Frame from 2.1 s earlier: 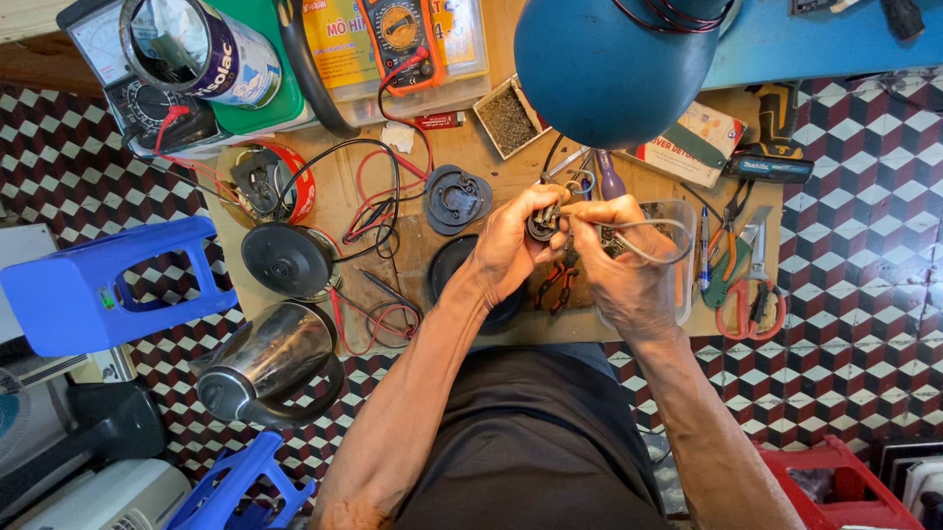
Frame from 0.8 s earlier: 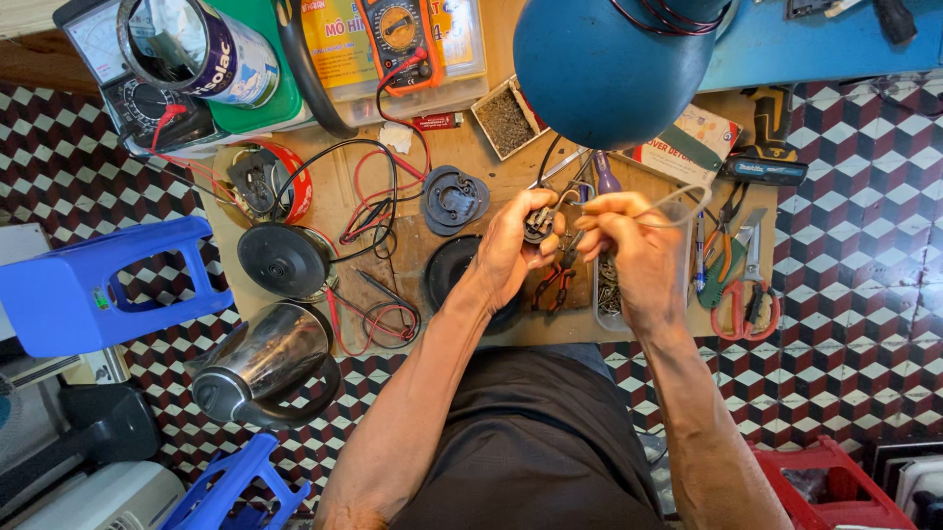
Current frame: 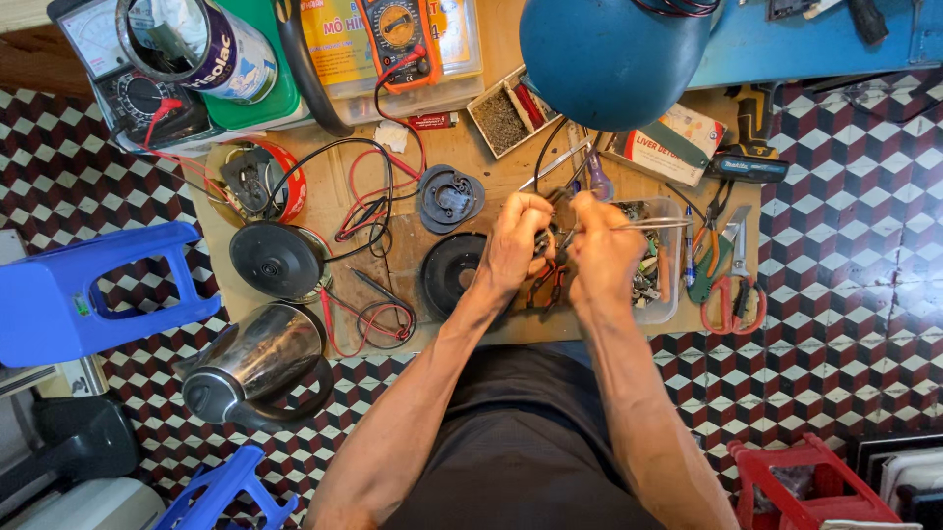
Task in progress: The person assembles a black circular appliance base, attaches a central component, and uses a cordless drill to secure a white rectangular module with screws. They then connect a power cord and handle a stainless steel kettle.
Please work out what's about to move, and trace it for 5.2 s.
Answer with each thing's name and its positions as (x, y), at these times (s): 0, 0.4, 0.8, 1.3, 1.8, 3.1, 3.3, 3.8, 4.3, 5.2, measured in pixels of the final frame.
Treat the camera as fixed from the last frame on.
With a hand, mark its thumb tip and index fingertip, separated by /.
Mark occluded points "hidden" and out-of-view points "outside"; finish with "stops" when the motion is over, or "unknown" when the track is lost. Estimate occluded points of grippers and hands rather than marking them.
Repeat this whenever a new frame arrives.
small black cylindrical kettle connector: (541, 240) (494, 246) (483, 232) (444, 219) (456, 198) (483, 173) (483, 173) (503, 172) stops
dark grey round plastic cover plate: (449, 197) (449, 197) (449, 197) (449, 197) (449, 197) (436, 170) (439, 170) (378, 153) (352, 138) (338, 137)
black power cord with plug: (564, 169) (555, 171) (562, 186) (575, 184) (566, 168) (579, 191) (568, 186) (448, 117) stops
left hand: (540, 214)/(549, 214) (479, 223)/(500, 222) (502, 237)/(483, 213) (463, 216)/(454, 200) (472, 205)/(459, 185) (458, 186)/(454, 190) (463, 183)/(460, 194) (460, 185)/(465, 190) (456, 174)/(468, 180) (464, 184)/(476, 178)
right hand: (582, 198)/(582, 214) (604, 214)/(600, 225) (614, 250)/(614, 261) (598, 295)/(606, 303) (618, 310)/(620, 312) (665, 308)/(664, 310) (656, 287)/(664, 272) (472, 200)/(482, 158) (470, 187)/(488, 150) (466, 181)/(481, 140)

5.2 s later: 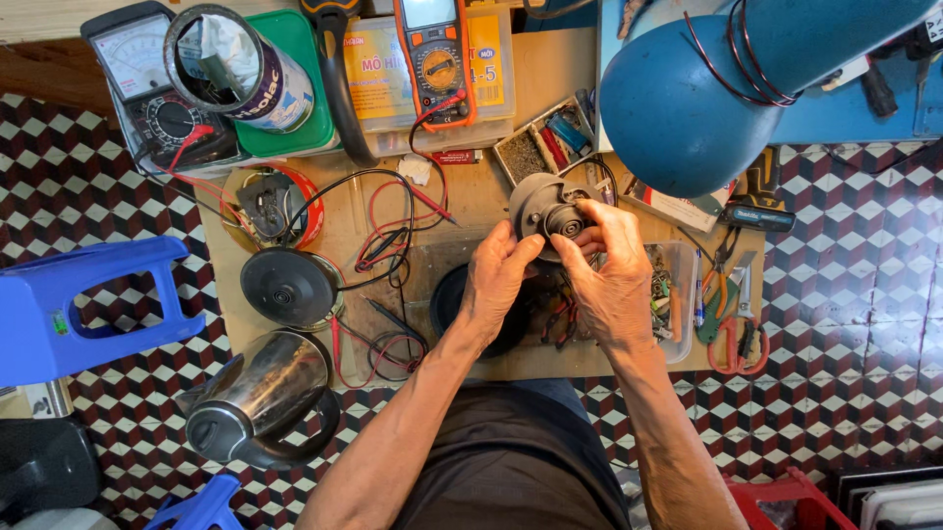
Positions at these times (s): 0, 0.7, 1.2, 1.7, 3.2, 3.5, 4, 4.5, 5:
small black cylindrical kettle connector: (566, 224) (606, 218) (573, 225) (576, 226) (573, 242) (563, 245) (562, 245) (531, 234) (460, 269)
dark grey round plastic cover plate: (554, 216) (553, 222) (556, 216) (554, 221) (553, 236) (550, 238) (553, 239) (529, 236) (479, 295)
black circular kettle base: (477, 308) (477, 308) (477, 308) (477, 308) (477, 308) (477, 308) (477, 308) (477, 308) (524, 312)
left hand: (537, 239)/(541, 231) (538, 241)/(538, 235) (545, 249)/(536, 214) (545, 253)/(536, 222) (541, 261)/(536, 236) (542, 262)/(535, 236) (542, 267)/(531, 238) (532, 246)/(520, 224) (483, 300)/(462, 269)
right hand: (556, 239)/(580, 202) (606, 227)/(616, 209) (569, 239)/(589, 217) (577, 230)/(590, 223) (570, 257)/(588, 222) (566, 268)/(576, 233) (562, 268)/(573, 235) (541, 263)/(546, 221) (568, 351)/(574, 358)

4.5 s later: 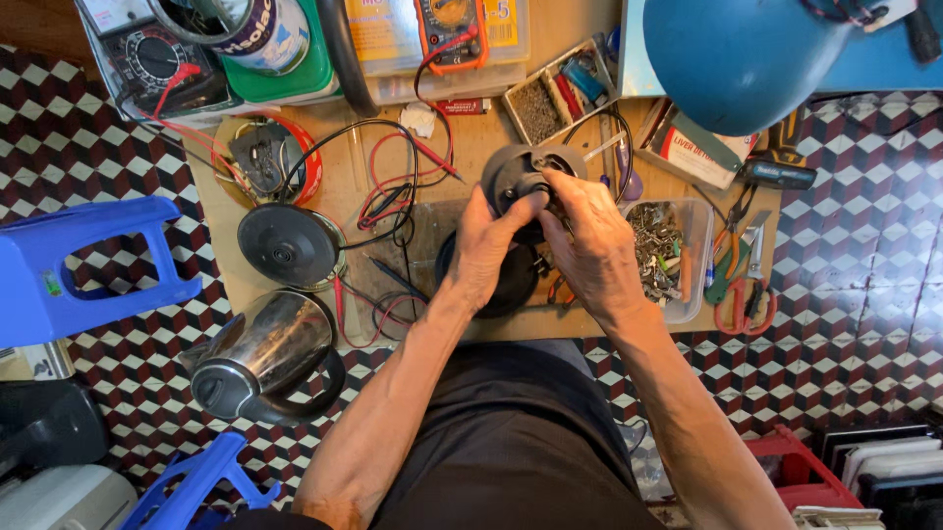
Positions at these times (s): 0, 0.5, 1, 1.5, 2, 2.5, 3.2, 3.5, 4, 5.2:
small black cylindrical kettle connector: (535, 191) (483, 245) (469, 265) (477, 268) (477, 268) (525, 260) (622, 224) (628, 216) (627, 223) (619, 225)
dark grey round plastic cover plate: (532, 188) (477, 249) (468, 270) (474, 271) (472, 272) (520, 264) hidden hidden hidden hidden
black circular kettle base: (488, 271) (529, 279) (541, 288) (587, 274) (575, 269) (657, 280) (620, 219) (619, 219) (613, 223) (604, 225)
left hand: (536, 199)/(524, 178) (484, 255)/(463, 225) (475, 276)/(451, 244) (478, 276)/(455, 242) (477, 276)/(460, 241) (524, 270)/(507, 228) (530, 160)/(582, 167) (534, 155)/(573, 159) (532, 152)/(598, 194) (553, 201)/(578, 199)
right hand: (544, 217)/(550, 169) (571, 316)/(577, 324) (582, 325)/(577, 323) (620, 323)/(614, 298) (609, 285)/(615, 265) (704, 289)/(724, 251) (690, 177)/(681, 143) (687, 173)/(672, 147) (682, 171)/(662, 152) (671, 172)/(653, 155)

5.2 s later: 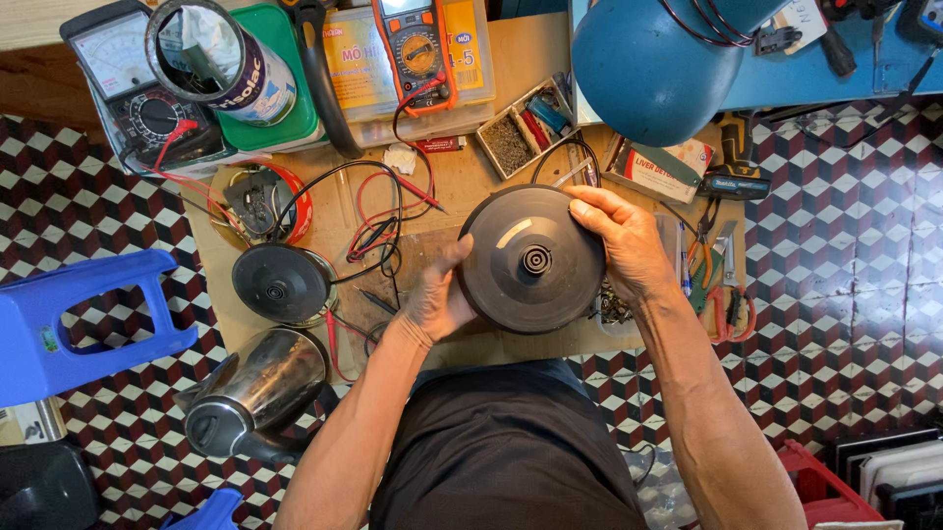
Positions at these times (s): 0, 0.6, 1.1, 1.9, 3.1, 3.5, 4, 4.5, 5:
small black cylindrical kettle connector: (536, 259) (529, 251) (530, 256) (536, 251) (545, 254) (558, 253) (563, 269) (569, 285) (564, 293)
black circular kettle base: (532, 259) (528, 249) (530, 251) (534, 245) (543, 244) (788, 319) (629, 297) (564, 285) (560, 293)
left hand: (462, 243)/(499, 238) (502, 270)/(502, 248) (509, 273)/(509, 257) (512, 268)/(510, 245) (435, 227)/(516, 222) (455, 213)/(545, 225) (468, 209)/(552, 234) (485, 209)/(549, 243) (485, 217)/(544, 246)
right hand: (579, 207)/(567, 192) (579, 207)/(571, 191) (578, 205)/(571, 191) (612, 231)/(602, 218) (624, 247)/(612, 220) (860, 336)/(842, 301) (716, 267)/(694, 242) (613, 220)/(588, 212) (602, 228)/(579, 221)

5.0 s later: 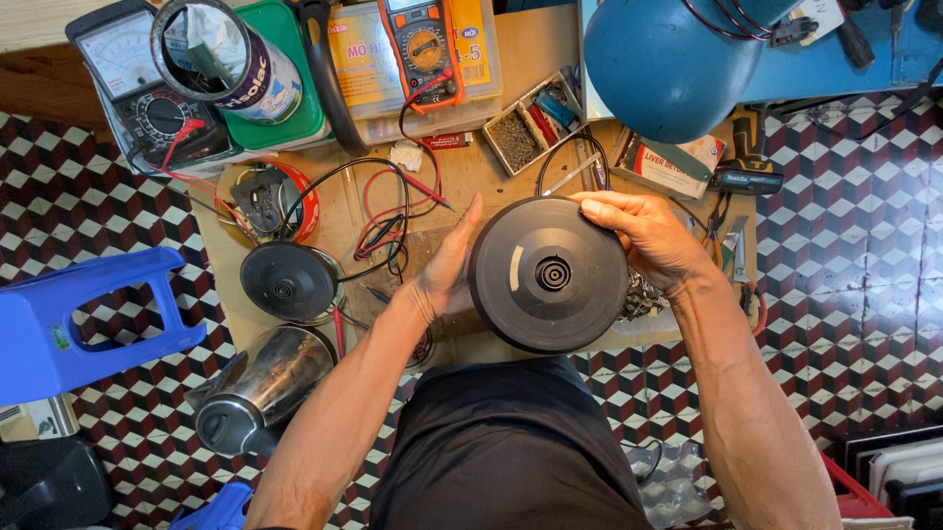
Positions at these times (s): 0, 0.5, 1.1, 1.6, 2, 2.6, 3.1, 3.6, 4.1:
small black cylindrical kettle connector: (554, 274) (548, 270) (545, 268) (546, 266) (547, 257) (539, 239) (542, 233) (542, 236) (543, 241)
black circular kettle base: (550, 274) (544, 268) (542, 268) (541, 266) (543, 254) (538, 239) stops
left hand: (474, 196)/(535, 226) (470, 197)/(531, 228) (462, 196)/(529, 236) (476, 210)/(515, 224) (488, 224)/(513, 228) (485, 224)/(508, 228) (505, 243)/(517, 236) stops
right hand: (592, 207)/(570, 201) (583, 203)/(563, 198) (574, 215)/(561, 200) (573, 224)/(563, 196) (591, 227)/(610, 188) (577, 242)/(588, 204) (575, 240)/(589, 201) (578, 242)/(588, 203) (593, 231)/(586, 210)

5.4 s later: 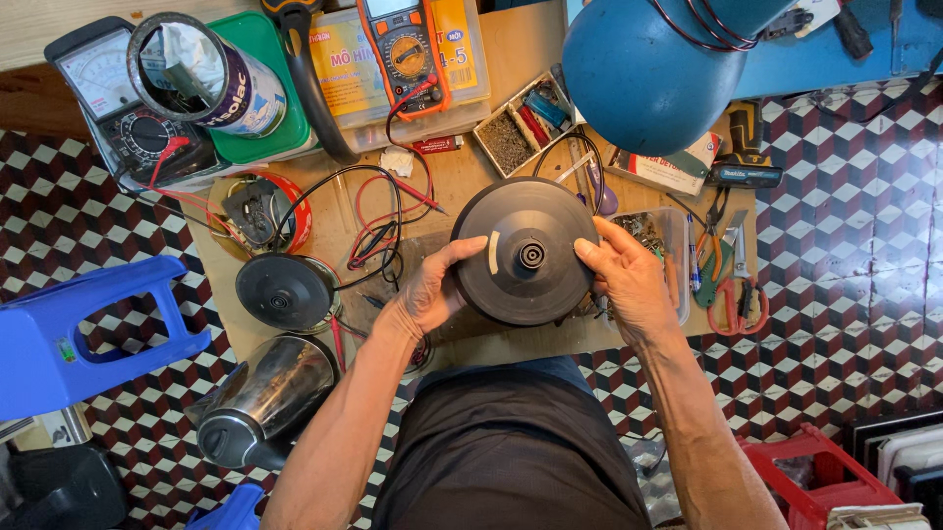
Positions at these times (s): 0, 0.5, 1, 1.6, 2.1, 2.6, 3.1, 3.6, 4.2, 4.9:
small black cylindrical kettle connector: (532, 255) (528, 263) (526, 266) (520, 272) (533, 275) hidden hidden hidden hidden hidden
dark grey round plastic cover plate: hidden hidden hidden hidden hidden (540, 267) (534, 277) (535, 261) (518, 259) (468, 254)
black circular kettle base: (526, 252) (523, 259) (521, 260) (516, 265) (517, 251) (533, 271) (528, 280) (538, 262) (523, 262) (470, 255)
black power cord with plug: (572, 162) (572, 162) (572, 162) (572, 162) (572, 162) (572, 162) (572, 162) (572, 162) (572, 162) (641, 174)
left hand: (472, 240)/(494, 242) (474, 246)/(497, 245) (469, 242)/(489, 244) (487, 266)/(487, 275) (507, 278)/(500, 258) (507, 302)/(542, 271) (501, 312)/(542, 298) (485, 263)/(483, 251) (515, 274)/(512, 272) (467, 262)/(456, 264)
right hand: (583, 245)/(583, 218) (582, 252)/(575, 231) (583, 251)/(576, 236) (573, 255)/(570, 233) (573, 252)/(572, 266) (593, 240)/(560, 238) (554, 274)/(542, 258) (558, 266)/(559, 244) (549, 265)/(542, 242) (583, 228)/(577, 228)

